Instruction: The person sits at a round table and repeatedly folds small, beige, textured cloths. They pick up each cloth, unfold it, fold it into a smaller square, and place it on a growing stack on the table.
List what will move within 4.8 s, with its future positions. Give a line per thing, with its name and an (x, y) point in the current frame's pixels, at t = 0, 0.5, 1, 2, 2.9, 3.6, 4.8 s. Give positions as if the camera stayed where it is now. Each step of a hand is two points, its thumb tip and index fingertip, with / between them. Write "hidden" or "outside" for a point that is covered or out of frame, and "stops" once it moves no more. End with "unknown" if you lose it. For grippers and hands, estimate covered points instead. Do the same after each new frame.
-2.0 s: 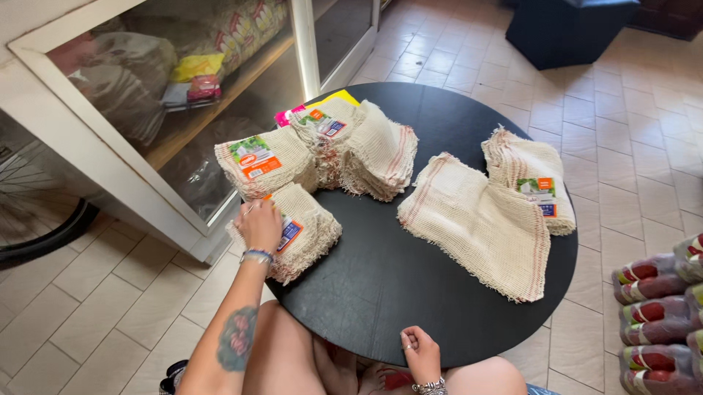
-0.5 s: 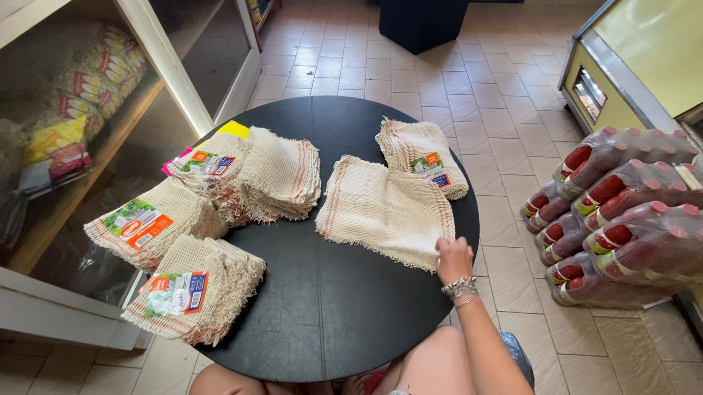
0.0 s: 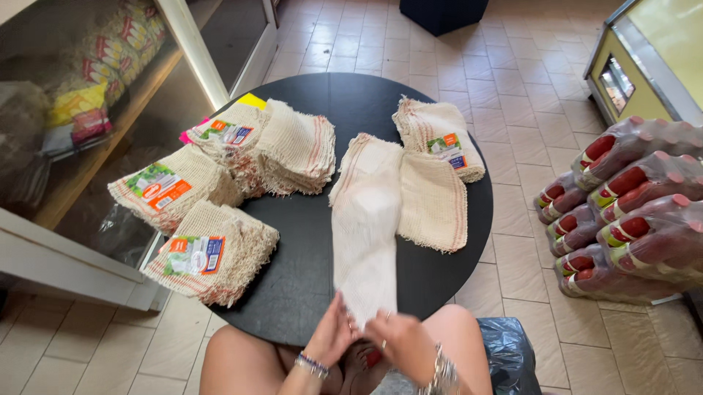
beige mesh cloth with label: (366, 247) (355, 322) (344, 329) (343, 347) (361, 367) (359, 371) (343, 354)
left hand: (341, 295)/(362, 293) (304, 303)/(282, 287) (367, 339)/(382, 331) (354, 361)/(370, 348) (359, 362)/(358, 359) (352, 350)/(353, 351) (348, 375)/(354, 330)
right hand: (367, 332)/(373, 334) (421, 373)/(429, 374) (371, 387)/(364, 380) (367, 389)/(356, 381) (367, 358)/(378, 347) (380, 351)/(378, 361) (360, 349)/(359, 336)

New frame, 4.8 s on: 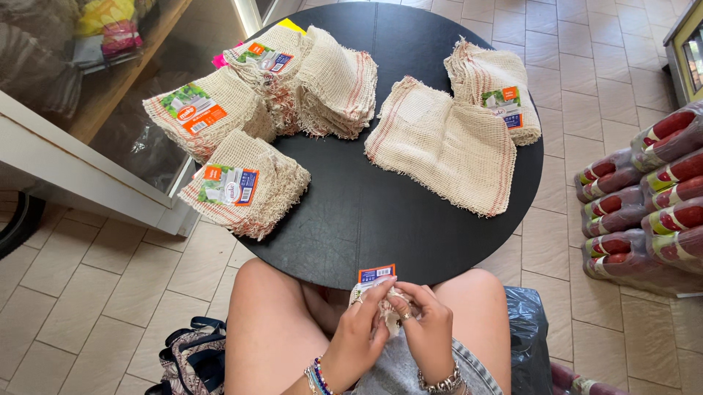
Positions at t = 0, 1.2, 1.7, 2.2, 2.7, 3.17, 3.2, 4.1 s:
beige mesh cloth with label: (379, 301) (410, 303) (382, 293) (364, 231) (363, 235) (361, 246) stops
left hand: (379, 321)/(391, 279) (372, 331)/(347, 320) (337, 243)/(338, 222) (341, 237)/(340, 216) (335, 274)/(323, 271) (328, 290)/(314, 287) (327, 293)/(313, 286) (322, 303)/(339, 271)
right hand: (392, 298)/(392, 285) (458, 282)/(460, 282) (453, 264)/(459, 251) (390, 270)/(384, 252) (383, 290)/(375, 269) (388, 295)/(387, 294) (390, 297)/(386, 296) (393, 275)/(389, 272)

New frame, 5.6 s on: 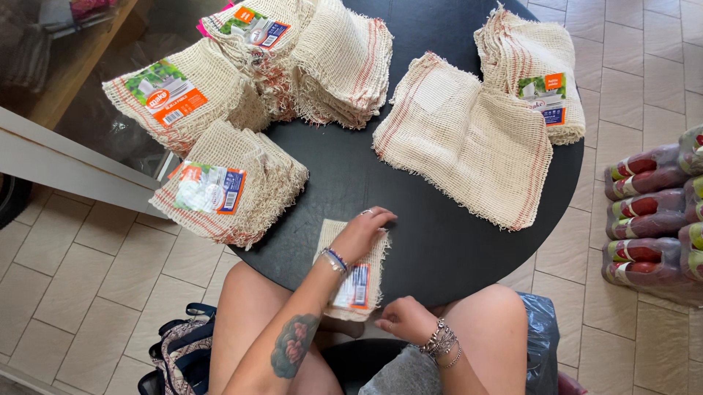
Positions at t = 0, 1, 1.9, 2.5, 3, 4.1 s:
beige mesh cloth with label: (354, 274) (340, 275) (218, 177) (209, 179) (222, 174) (222, 174)
left hand: (373, 229)/(389, 218) (305, 294)/(307, 269) (183, 203)/(155, 179) (242, 168)/(227, 138) (271, 163)/(268, 153) (338, 304)/(334, 265)
right hand: (381, 316)/(392, 321) (385, 296)/(368, 277) (382, 278)/(376, 270) (389, 283)/(374, 273) (386, 283)/(372, 273) (487, 235)/(500, 214)

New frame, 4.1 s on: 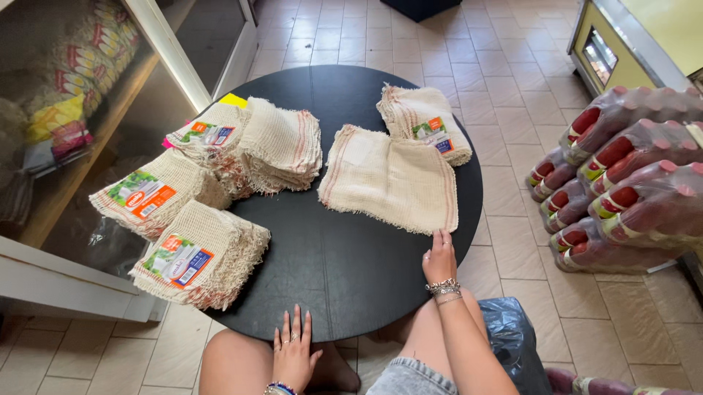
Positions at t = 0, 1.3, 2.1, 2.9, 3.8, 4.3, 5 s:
beige mesh cloth with label: (390, 181) (378, 185) (354, 272) (323, 330) (312, 313) (309, 272) (344, 319)
left hand: (321, 352)/(308, 313) (320, 355)/(308, 312) (339, 351)/(342, 345) (297, 378)/(294, 368) (190, 290)/(188, 286) (168, 331)/(169, 336) (294, 386)/(299, 377)
right hand: (430, 252)/(433, 231) (402, 239)/(406, 238) (338, 366)/(347, 325) (380, 321)/(376, 318) (436, 282)/(429, 274) (439, 279)/(436, 268) (426, 333)/(417, 330)

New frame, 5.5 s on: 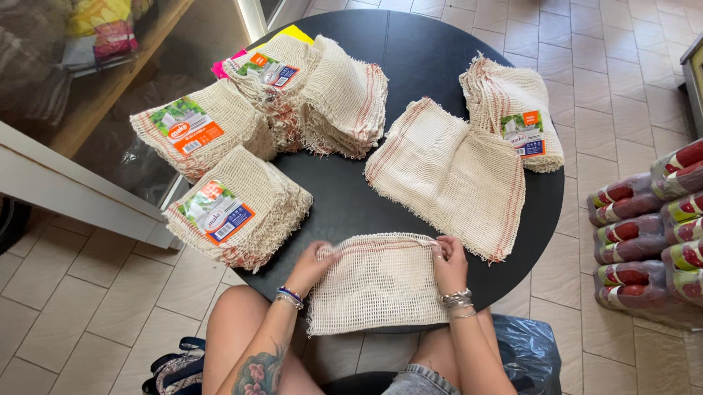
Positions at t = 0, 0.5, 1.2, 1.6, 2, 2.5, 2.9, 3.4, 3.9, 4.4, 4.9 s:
beige mesh cloth with label: (377, 283) (370, 285) (368, 283) (370, 283) (371, 281) (375, 279) (378, 280) (379, 284) (357, 270) (367, 303) (360, 284)
left hand: (341, 257)/(333, 249) (344, 267)/(326, 263) (325, 245)/(317, 242) (326, 248)/(321, 245) (323, 237)/(319, 231) (368, 274)/(363, 243) (359, 263)/(346, 238) (331, 253)/(319, 250) (290, 288)/(290, 282) (330, 321)/(335, 320) (316, 268)/(316, 267)
right hand: (435, 248)/(439, 239) (427, 252)/(425, 239) (426, 254)/(425, 238) (426, 256)/(427, 239) (427, 257)/(429, 238) (382, 273)/(390, 245) (399, 258)/(431, 232) (376, 295)/(388, 266) (360, 325)/(351, 324) (409, 310)/(414, 312) (394, 257)/(398, 253)

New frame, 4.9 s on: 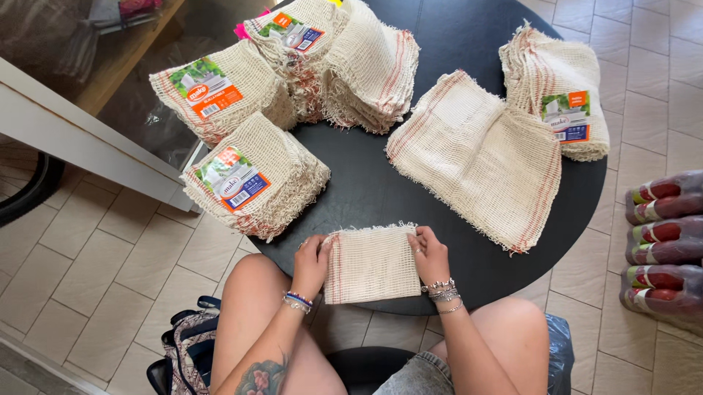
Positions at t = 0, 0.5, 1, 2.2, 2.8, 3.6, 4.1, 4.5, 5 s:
beige mesh cloth with label: (372, 263) (368, 262) (369, 245) (244, 169) (250, 170) stops
beige mesh cloth with label: (477, 159) (477, 159) (477, 159) (477, 159) (477, 159) (446, 177) (387, 277) (402, 293) (405, 313)
left hand: (329, 243)/(329, 242) (330, 253)/(328, 244) (335, 256)/(321, 252) (220, 201)/(195, 173) (317, 196)/(305, 166) (382, 257)/(398, 258) (338, 248)/(327, 238) (387, 298)/(398, 286) (407, 342)/(416, 333)
right hand: (410, 239)/(414, 235) (412, 247)/(418, 239) (409, 257)/(417, 252) (409, 265)/(403, 255) (479, 241)/(480, 234) (444, 256)/(448, 249) (391, 386)/(378, 377) (401, 358)/(396, 346) (415, 330)/(419, 338)

